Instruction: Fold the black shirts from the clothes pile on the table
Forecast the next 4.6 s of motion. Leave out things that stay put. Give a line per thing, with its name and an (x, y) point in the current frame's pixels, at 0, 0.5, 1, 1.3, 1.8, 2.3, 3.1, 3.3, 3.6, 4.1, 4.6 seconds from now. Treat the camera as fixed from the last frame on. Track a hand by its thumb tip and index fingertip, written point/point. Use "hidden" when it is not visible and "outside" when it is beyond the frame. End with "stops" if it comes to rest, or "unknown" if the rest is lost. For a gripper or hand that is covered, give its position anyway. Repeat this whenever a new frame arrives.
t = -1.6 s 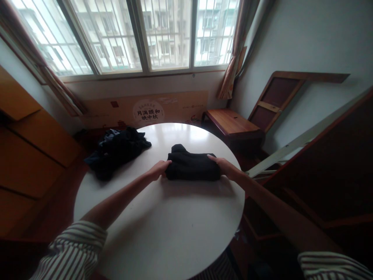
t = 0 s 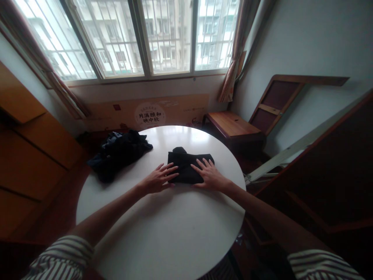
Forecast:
plain black garment: (190, 166) (190, 164) (186, 165) (171, 178) (170, 188) (170, 185) (174, 183) stops
left hand: (173, 184)/(179, 174) (174, 171)/(179, 166) (169, 164)/(170, 154) (176, 142)/(175, 145) (163, 168)/(155, 170) (162, 165)/(160, 167) (184, 213)/(185, 197) (185, 214)/(185, 197) (185, 214)/(185, 197) (182, 216)/(183, 198) (167, 218)/(165, 221)
right hand: (192, 187)/(191, 164) (200, 180)/(190, 166) (203, 174)/(194, 167) (185, 178)/(185, 171) (182, 208)/(179, 182) (176, 223)/(168, 208) (171, 155)/(174, 159) (179, 163)/(179, 161) (180, 161)/(182, 162) stops

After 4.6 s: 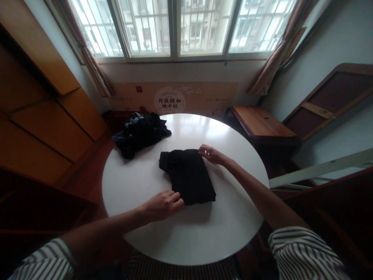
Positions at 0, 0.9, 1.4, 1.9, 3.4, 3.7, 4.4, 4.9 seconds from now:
plain black garment: (190, 174) (190, 172) (195, 169) (232, 148) (232, 152) (231, 151) (232, 147) (232, 145)
left hand: (179, 203)/(177, 205) (175, 193)/(183, 184) (181, 189)/(190, 183) (224, 164)/(228, 162) (233, 146)/(236, 141) (235, 141)/(236, 137) (231, 162)/(226, 154) (228, 162)/(233, 156)
right hand: (199, 154)/(202, 155) (191, 142)/(196, 143) (197, 160)/(199, 154) (233, 140)/(237, 133) (232, 162)/(232, 154) (229, 168)/(232, 154) (231, 168)/(233, 154) (251, 167)/(236, 154)

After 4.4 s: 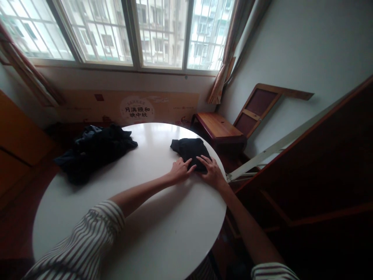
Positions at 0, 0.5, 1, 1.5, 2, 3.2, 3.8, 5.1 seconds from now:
black polo shirt with white sleeve stripes: (96, 153) (96, 153) (96, 153) (103, 147) (143, 165) (147, 184) (160, 194) (157, 196)
left hand: (196, 166)/(191, 158) (194, 165)/(198, 159) (160, 159)/(164, 154) (96, 131)/(98, 133) (161, 169)/(168, 171) (105, 174)/(88, 178) (106, 180)/(104, 172) (108, 167)/(110, 165)
right hand: (197, 171)/(197, 158) (212, 167)/(200, 157) (207, 161)/(200, 156) (179, 168)/(174, 168) unknown

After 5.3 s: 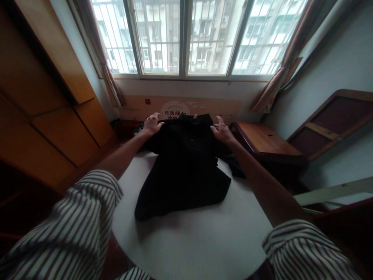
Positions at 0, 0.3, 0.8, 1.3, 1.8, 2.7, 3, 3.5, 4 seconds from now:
black polo shirt with white sleeve stripes: (184, 167) (185, 164) (179, 166) (177, 172) (188, 189) (188, 189) (193, 188) stops
left hand: (165, 123)/(166, 123) (178, 174)/(179, 169) (160, 207)/(172, 207) (142, 220)/(156, 216) (170, 183)/(171, 187) (187, 144)/(186, 140) (187, 144)/(185, 140) unknown
right hand: (205, 127)/(206, 122) (204, 182)/(202, 171) (204, 181)/(206, 162) (218, 190)/(212, 190) (213, 186)/(211, 184) (194, 146)/(195, 143) (219, 147)/(231, 145) (230, 146)/(229, 144) (213, 169)/(210, 165)

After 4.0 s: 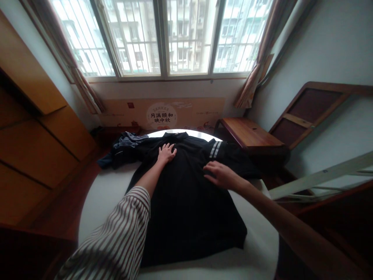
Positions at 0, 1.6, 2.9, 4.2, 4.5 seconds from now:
black polo shirt with white sleeve stripes: (186, 198) (184, 212) (182, 209) (191, 210) (190, 207)
left hand: (176, 149)/(174, 145) (103, 277)/(105, 269) (137, 136)/(129, 136) (174, 155)/(172, 149) unknown
right hand: (206, 175)/(203, 171) (284, 248)/(258, 237) (150, 205)/(146, 190) (199, 156)/(200, 158) (215, 149)/(222, 148)

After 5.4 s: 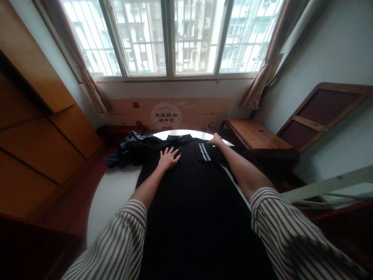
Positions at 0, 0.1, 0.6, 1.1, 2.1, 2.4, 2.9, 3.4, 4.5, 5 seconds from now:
black polo shirt with white sleeve stripes: (191, 204) (191, 203) (191, 209) (191, 210) (192, 209) (192, 209) (190, 207) hidden (186, 204) (187, 213)
left hand: (180, 156)/(178, 149) (180, 156)/(178, 150) (169, 151)/(170, 146) (138, 153)/(129, 151) (158, 160)/(158, 156) (157, 151)/(155, 148) (163, 146)/(159, 143) unknown

